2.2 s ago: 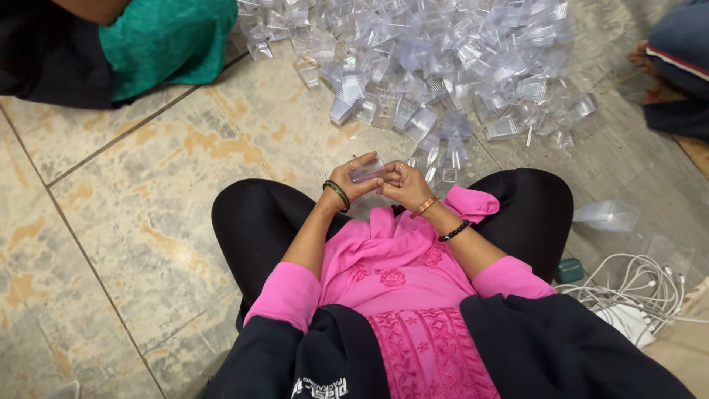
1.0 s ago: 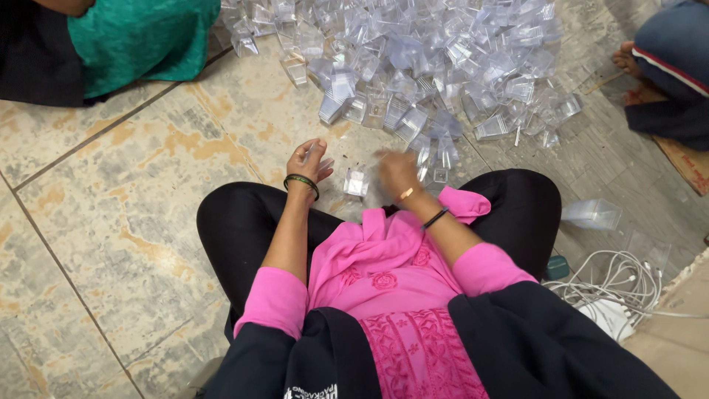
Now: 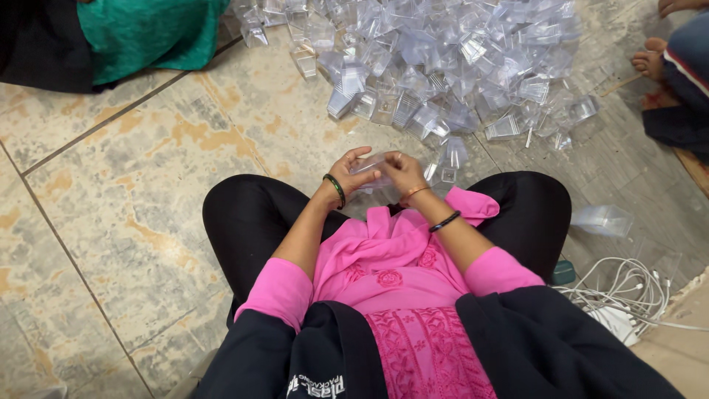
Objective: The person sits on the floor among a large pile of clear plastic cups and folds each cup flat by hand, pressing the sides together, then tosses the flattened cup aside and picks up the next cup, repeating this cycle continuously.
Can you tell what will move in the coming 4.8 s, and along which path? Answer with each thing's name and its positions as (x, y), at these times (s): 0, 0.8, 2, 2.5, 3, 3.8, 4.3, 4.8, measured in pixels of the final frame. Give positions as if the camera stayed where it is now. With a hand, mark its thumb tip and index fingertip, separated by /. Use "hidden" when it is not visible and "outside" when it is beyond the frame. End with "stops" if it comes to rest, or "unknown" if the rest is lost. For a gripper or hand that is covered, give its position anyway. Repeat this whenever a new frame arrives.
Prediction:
short stack of clear plastic cups: (403, 173) (403, 173) (403, 173) (404, 173) (364, 167) (340, 152) (345, 163) (373, 185)
clear plastic cup: (369, 167) (384, 154) (367, 177) hidden hidden hidden hidden hidden
left hand: (377, 172)/(371, 147) (369, 168)/(361, 136) (322, 127)/(322, 126) (353, 146)/(348, 135) (358, 151)/(360, 135) (334, 136)/(337, 123) (343, 149)/(347, 131) (377, 192)/(378, 165)
right hand: (380, 158)/(380, 151) (394, 160)/(393, 151) (365, 192)/(354, 182) (400, 177)/(403, 152) (378, 154)/(372, 148) (471, 134)/(471, 127) (419, 168)/(419, 148) (385, 171)/(379, 163)

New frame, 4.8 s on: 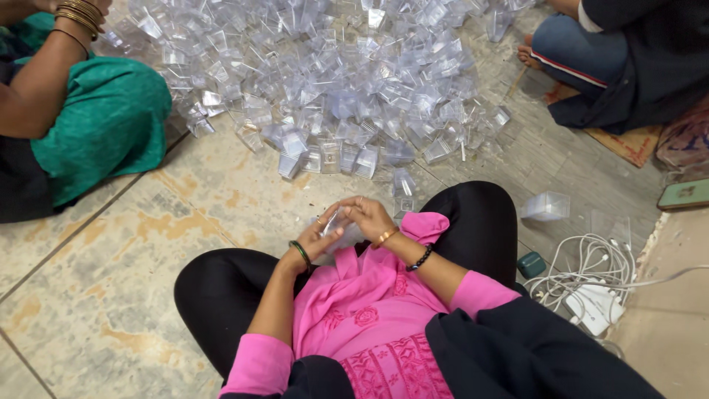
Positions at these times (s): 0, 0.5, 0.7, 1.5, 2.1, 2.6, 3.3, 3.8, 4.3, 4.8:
short stack of clear plastic cups: (337, 226) (296, 213) (295, 214) (313, 225) (300, 219) (340, 231) (305, 216) (332, 232) (324, 243) (295, 231)
few nested clear plastic cups: hidden hidden hidden hidden hidden hidden hidden (349, 186) (340, 200) (330, 210)
left hand: (341, 231)/(337, 207) (285, 193)/(291, 188) (278, 194)/(282, 188) (319, 207)/(317, 197) (285, 193)/(290, 190) (344, 218)/(331, 197) (288, 191)/(294, 184) (321, 200)/(337, 206) (314, 212)/(319, 206) (275, 200)/(288, 197)
right hand: (344, 210)/(338, 205) (385, 222)/(400, 174) (359, 226)/(379, 178) (367, 179)/(370, 176) (351, 214)/(346, 203) (351, 195)/(353, 199) (382, 109)/(373, 101) (369, 190)/(366, 184) (354, 207)/(348, 199) (343, 215)/(336, 204)

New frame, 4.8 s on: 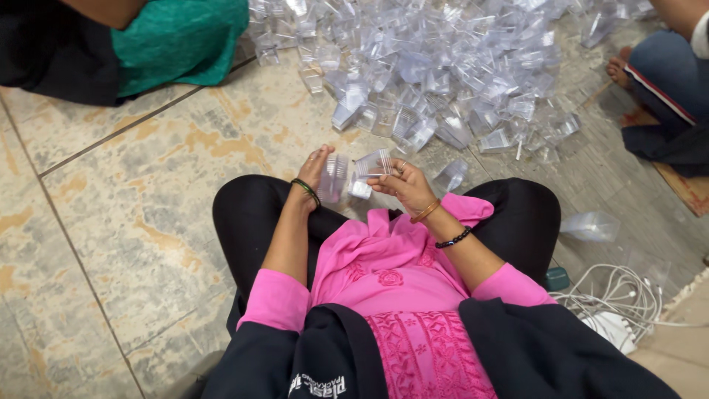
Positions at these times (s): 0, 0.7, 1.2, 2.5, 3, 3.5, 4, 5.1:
short stack of clear plastic cups: (333, 177) (327, 166) (328, 169) (329, 168) (330, 169) (331, 170) (349, 198) (371, 211)
few nested clear plastic cups: (372, 166) (367, 181) (373, 187) (360, 195) (361, 198) (361, 197) hidden hidden
left hand: (324, 141)/(335, 143) (318, 142)/(324, 134) (321, 141)/(326, 143) (325, 135)/(328, 139) (324, 136)/(327, 140) (323, 137)/(326, 140) (363, 173)/(360, 177) (373, 190)/(377, 185)
right hand: (384, 175)/(379, 163) (375, 184)/(369, 175) (382, 189)/(375, 174) (370, 210)/(363, 206) (369, 212)/(366, 210) (369, 212)/(366, 206) (403, 176)/(399, 171) (392, 195)/(394, 167)

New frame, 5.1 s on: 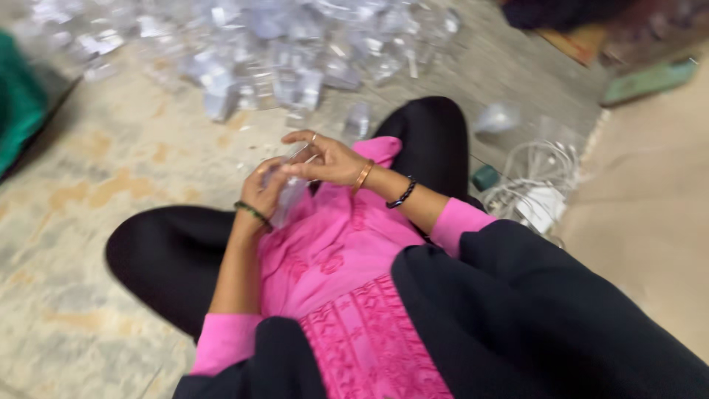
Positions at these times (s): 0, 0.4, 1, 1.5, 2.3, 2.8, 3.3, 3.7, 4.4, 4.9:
short stack of clear plastic cups: (290, 191) (247, 192) (298, 196) (279, 196) (288, 199) (287, 192) (288, 194) (280, 198) (288, 203) (288, 215)
clear plastic cup: hidden hidden hidden hidden hidden hidden hidden (306, 165) (346, 204) (438, 130)
left hand: (282, 169)/(287, 161) (218, 158)/(241, 157) (302, 178)/(288, 160) (281, 186)/(259, 167) (292, 194)/(280, 172) (302, 191)/(281, 171) (301, 192)/(279, 170) (289, 197)/(272, 179) (303, 193)/(286, 174) (270, 187)/(283, 181)
right hand: (301, 167)/(292, 136) (505, 95)/(532, 79) (367, 148)/(357, 141) (316, 165)/(310, 163) (306, 182)/(297, 178) (311, 186)/(304, 185) (312, 190)/(305, 186) (325, 170)/(319, 164) (330, 177)/(316, 167) (444, 100)/(437, 101)

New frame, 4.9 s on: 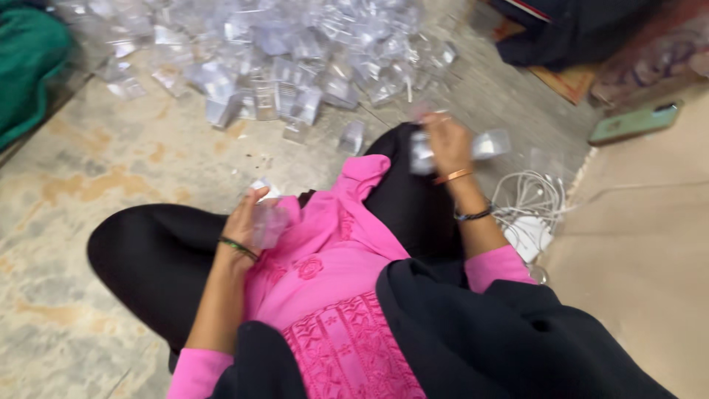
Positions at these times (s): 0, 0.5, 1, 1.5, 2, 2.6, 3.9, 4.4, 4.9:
tall stack of clear plastic cups: (265, 191) (265, 191) (265, 191) (265, 191) (265, 191) (265, 191) (265, 191) (272, 186) (286, 145)
short stack of clear plastic cups: (269, 224) (269, 218) (286, 202) (275, 211) (275, 215) (239, 193) (284, 149) hidden hidden
clear plastic cup: (422, 152) (485, 162) hidden hidden hidden hidden hidden hidden hidden
left hand: (253, 194)/(268, 190) (267, 199)/(268, 184) (295, 193)/(284, 177) (278, 188)/(278, 179) (271, 190)/(276, 197) (227, 187)/(217, 170) (248, 187)/(237, 157) (283, 211)/(294, 187) (252, 145)/(271, 149)
right hand: (428, 124)/(423, 125) (488, 135)/(502, 136) (309, 188)/(298, 177) (311, 190)/(303, 177) (299, 181)/(292, 171) (273, 197)/(270, 179) (302, 164)/(295, 153) (281, 185)/(279, 179) (323, 137)/(316, 135)

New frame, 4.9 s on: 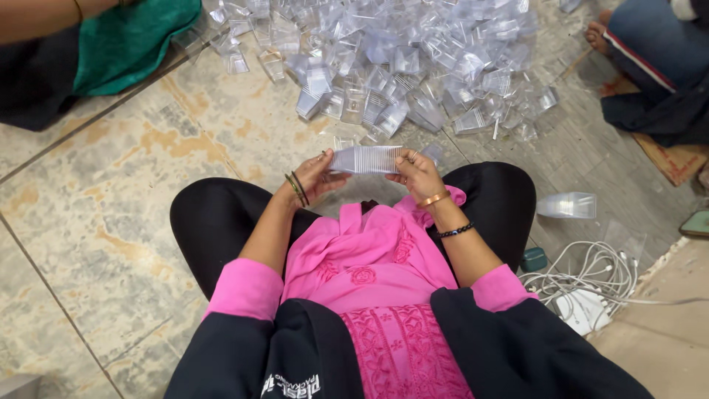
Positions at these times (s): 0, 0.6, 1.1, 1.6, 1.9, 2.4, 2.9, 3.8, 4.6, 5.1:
tall stack of clear plastic cups: (364, 160) (356, 171) (353, 164) (361, 159) (360, 164) (352, 168) (345, 197) hidden (95, 334) (95, 334)
small bunch of nested clear cups: (393, 117) (393, 117) (393, 117) (393, 117) (393, 117) (393, 117) (393, 117) (389, 112) (372, 120) (337, 153)
left hand: (331, 149)/(344, 155) (319, 160)/(344, 181) (333, 177)/(331, 159) (328, 172)/(332, 157) (326, 168)/(329, 155) (334, 173)/(333, 162) (326, 176)/(356, 189) (161, 272)/(147, 260) (353, 155)/(343, 136) (352, 164)/(333, 128)
right hand: (398, 157)/(392, 154) (386, 165)/(380, 159) (378, 175)/(379, 153) (378, 176)/(385, 140) (377, 168)/(376, 152) (373, 176)/(373, 150) (370, 181)/(368, 177) (397, 128)/(398, 116) (383, 114)/(388, 114) (380, 146)/(368, 141)

